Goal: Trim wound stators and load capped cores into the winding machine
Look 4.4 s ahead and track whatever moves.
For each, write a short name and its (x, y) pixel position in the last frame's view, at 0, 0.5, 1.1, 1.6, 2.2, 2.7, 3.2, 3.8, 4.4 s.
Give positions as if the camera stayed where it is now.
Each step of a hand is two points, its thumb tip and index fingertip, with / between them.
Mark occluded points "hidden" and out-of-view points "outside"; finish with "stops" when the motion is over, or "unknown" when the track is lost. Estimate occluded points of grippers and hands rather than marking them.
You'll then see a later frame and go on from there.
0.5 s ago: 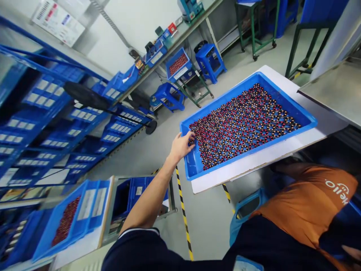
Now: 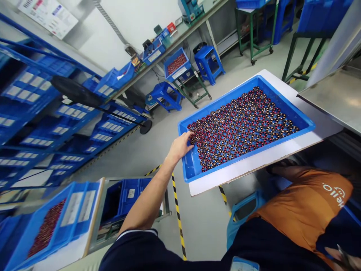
left hand: (194, 145)/(194, 135) (223, 146)/(222, 136) outside unknown

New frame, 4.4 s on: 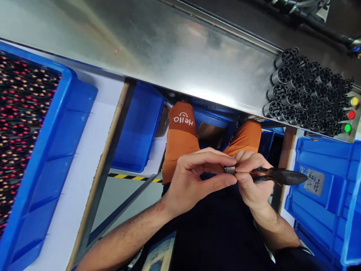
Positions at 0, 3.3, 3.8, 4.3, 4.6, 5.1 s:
copper-wound stator: (230, 170) outside outside outside outside outside
left hand: (241, 183)/(238, 167) outside outside outside outside outside

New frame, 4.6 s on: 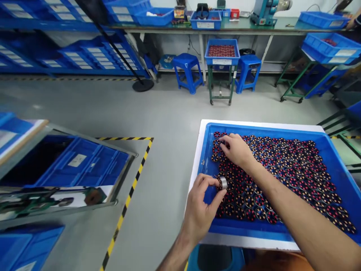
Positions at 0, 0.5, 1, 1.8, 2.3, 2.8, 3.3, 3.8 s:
copper-wound stator: (222, 183) (209, 179) (207, 153) (211, 134) (200, 132) (213, 134) stops
left hand: (220, 187)/(218, 189) (210, 183)/(208, 186) (208, 156)/(206, 157) (211, 137)/(210, 135) (203, 138)/(200, 135) (212, 135)/(213, 137) stops
right hand: (221, 144)/(219, 141) (217, 138)/(216, 135) (212, 143)/(214, 139) (215, 159)/(214, 155) (210, 149)/(214, 143) (213, 158)/(212, 153) (213, 153)/(214, 149) (210, 151)/(214, 145)

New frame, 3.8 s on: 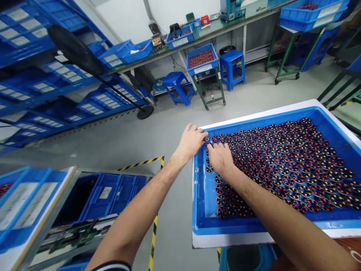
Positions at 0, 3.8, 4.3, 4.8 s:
left hand: (204, 140)/(205, 141) outside unknown

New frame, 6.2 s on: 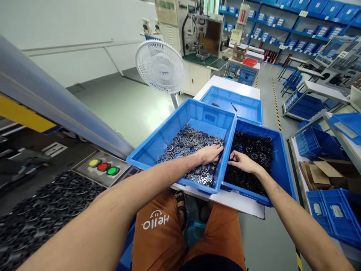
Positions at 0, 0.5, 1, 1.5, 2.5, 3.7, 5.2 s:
handful of metal stator cores: (217, 152) (208, 144) (200, 157) (205, 160) (211, 162) (212, 160) (208, 156)
black plastic end cap: hidden hidden hidden (237, 157) (224, 151) (227, 152) (227, 149)
left hand: (221, 159)/(222, 153) (218, 139)/(216, 140) (207, 143)/(207, 150) (211, 145)/(214, 155) (219, 147)/(220, 152) (221, 154)/(221, 150) (221, 153)/(212, 161)
right hand: (226, 162)/(228, 160) (226, 158)/(227, 157) (226, 158)/(227, 163) (231, 156)/(235, 154) (221, 154)/(219, 151) (221, 157)/(219, 153) (219, 158)/(221, 151)

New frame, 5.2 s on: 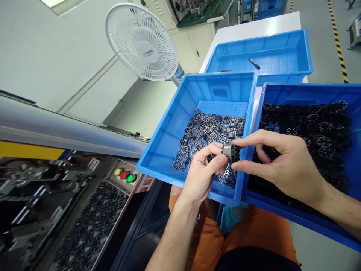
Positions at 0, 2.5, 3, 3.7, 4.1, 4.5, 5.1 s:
handful of metal stator cores: (211, 160) outside (210, 170) hidden hidden hidden hidden
silver stator core: (227, 153) outside hidden hidden hidden hidden hidden
black plastic end cap: (235, 153) outside hidden hidden hidden hidden hidden
silver stator core: hidden (84, 246) (217, 148) (222, 157) (222, 158) (223, 160) (225, 162)
left hand: (229, 153)/(222, 163) (81, 250)/(94, 232) (216, 144)/(223, 144) (223, 158)/(230, 150) (222, 159)/(228, 152) (222, 160)/(228, 156) (226, 165)/(229, 158)

